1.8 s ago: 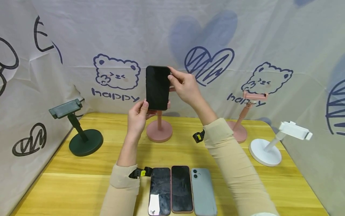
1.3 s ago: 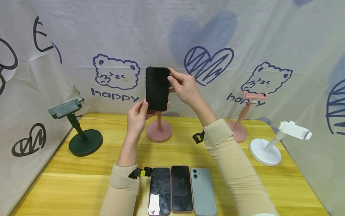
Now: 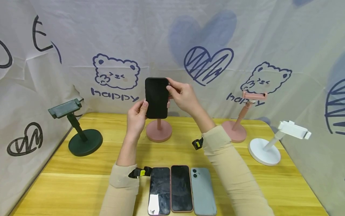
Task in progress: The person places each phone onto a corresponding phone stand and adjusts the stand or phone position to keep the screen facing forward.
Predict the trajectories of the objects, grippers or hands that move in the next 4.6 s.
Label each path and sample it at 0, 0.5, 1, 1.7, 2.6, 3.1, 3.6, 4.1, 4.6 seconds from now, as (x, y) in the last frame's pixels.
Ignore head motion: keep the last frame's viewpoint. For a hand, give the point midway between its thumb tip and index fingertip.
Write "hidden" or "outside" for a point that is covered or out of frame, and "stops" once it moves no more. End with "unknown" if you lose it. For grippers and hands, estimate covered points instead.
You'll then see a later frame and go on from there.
dark green phone stand: (78, 129) (78, 129) (78, 129) (78, 129) (78, 129) (75, 125) (76, 124) (99, 124) (121, 125)
left hand: (148, 101) (148, 101) (148, 101) (148, 101) (84, 117) (75, 120) (78, 116) (99, 115) (119, 115)
right hand: (165, 84) (166, 86) (167, 89) (167, 101) stops

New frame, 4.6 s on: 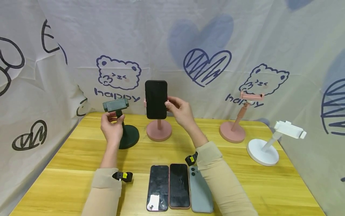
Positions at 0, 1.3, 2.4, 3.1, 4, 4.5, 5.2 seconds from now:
dark green phone stand: (122, 124) (131, 126) stops
left hand: (121, 114) (130, 116) (130, 116) (129, 115) (116, 111) (120, 112) (121, 116)
right hand: (165, 101) (136, 103) (134, 108) (134, 112) (134, 114) (133, 113) (131, 116)

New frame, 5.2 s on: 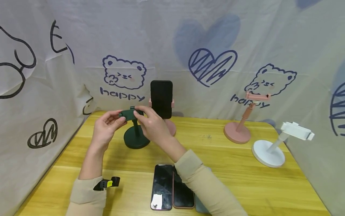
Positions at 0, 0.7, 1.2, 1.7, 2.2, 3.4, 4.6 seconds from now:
purple-edged smartphone: (162, 187) (162, 187) (162, 187) (162, 187) (162, 187) (165, 181) (163, 148)
left hand: (126, 115) (126, 115) (126, 115) (126, 115) (126, 115) (126, 114) (113, 104)
right hand: (136, 116) (148, 129) (157, 149) (161, 170) (162, 173) (164, 161) (174, 136)

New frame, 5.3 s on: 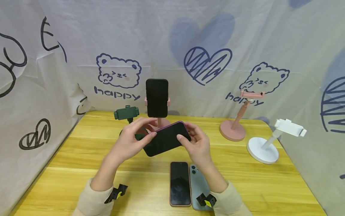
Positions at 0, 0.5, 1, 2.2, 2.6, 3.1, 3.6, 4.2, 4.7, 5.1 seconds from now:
purple-edged smartphone: (165, 139) (168, 138) (171, 131) (174, 130) (174, 130) (173, 130) (171, 128) (159, 105) (144, 89) (133, 85)
left hand: (156, 127) (160, 136) (161, 133) (160, 127) (127, 110) (118, 109) (119, 111) stops
right hand: (179, 129) (182, 127) (180, 127) (178, 131) (177, 130) (177, 131) (175, 129) (164, 108) (149, 92) (139, 87)

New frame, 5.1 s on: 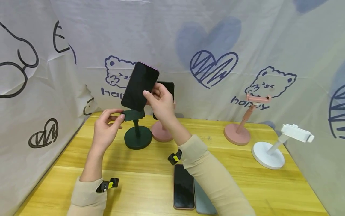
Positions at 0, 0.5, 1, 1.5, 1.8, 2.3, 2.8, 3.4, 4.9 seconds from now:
purple-edged smartphone: (140, 87) (136, 92) (135, 94) (135, 94) (136, 94) (135, 94) (134, 95) (130, 98) (130, 98)
right hand: (146, 89) (142, 94) (141, 96) (141, 96) (141, 96) (141, 97) (141, 97) (138, 96) (136, 96)

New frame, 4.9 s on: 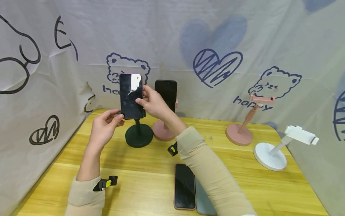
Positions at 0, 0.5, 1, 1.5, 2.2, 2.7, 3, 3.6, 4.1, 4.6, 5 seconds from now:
dark green phone stand: (138, 125) (138, 125) (138, 125) (138, 125) (138, 126) (139, 127) (139, 129) stops
purple-edged smartphone: (132, 97) (130, 99) (130, 99) (130, 99) (132, 100) (131, 103) (131, 104) stops
right hand: (138, 94) (138, 97) (138, 96) (139, 82) (139, 85) (139, 88) (140, 90) (140, 93) (140, 92) (141, 94) (157, 100)

